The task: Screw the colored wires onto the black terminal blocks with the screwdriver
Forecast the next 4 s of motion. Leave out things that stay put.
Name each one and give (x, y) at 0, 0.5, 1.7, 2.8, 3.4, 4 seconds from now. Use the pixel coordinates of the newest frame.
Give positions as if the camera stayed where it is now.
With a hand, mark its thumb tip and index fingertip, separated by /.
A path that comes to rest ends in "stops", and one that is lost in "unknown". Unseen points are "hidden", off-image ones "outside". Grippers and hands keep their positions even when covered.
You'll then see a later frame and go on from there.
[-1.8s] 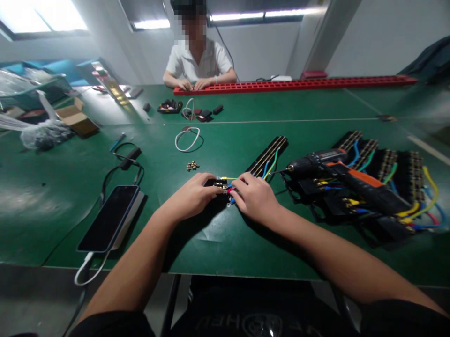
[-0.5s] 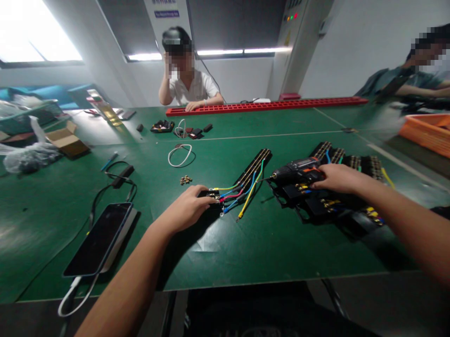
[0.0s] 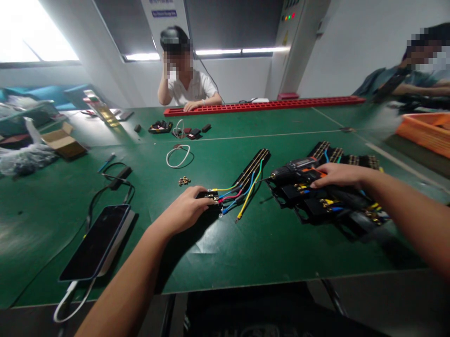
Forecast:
black and orange cordless screwdriver: (320, 174) (320, 175) hidden hidden (263, 184) (261, 184)

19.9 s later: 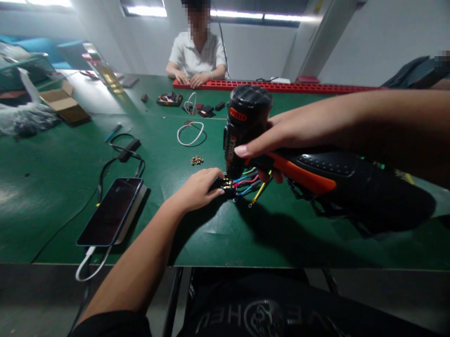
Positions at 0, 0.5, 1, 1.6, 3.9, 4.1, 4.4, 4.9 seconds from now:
black and orange cordless screwdriver: hidden hidden (311, 167) (377, 162) (363, 180) (361, 178) (362, 173) (362, 173)

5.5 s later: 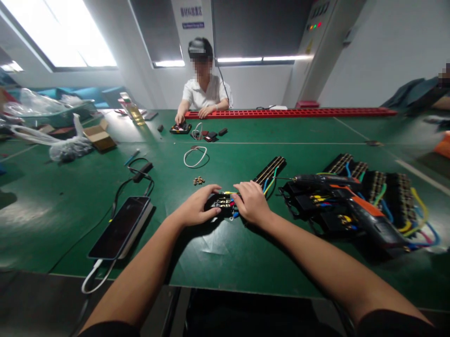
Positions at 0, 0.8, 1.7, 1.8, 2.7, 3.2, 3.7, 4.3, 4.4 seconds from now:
left hand: (219, 211)/(221, 189) (208, 194)/(215, 181) (196, 177)/(196, 169) (197, 179)/(195, 169) (190, 186)/(198, 180) (192, 187)/(197, 183) stops
right hand: (233, 195)/(233, 189) (232, 203)/(231, 194) (234, 199)/(231, 193) (234, 199)/(231, 192) (235, 191)/(233, 185) (234, 196)/(233, 188) (237, 193)/(233, 188) (244, 190)/(239, 180) (243, 190)/(240, 179)

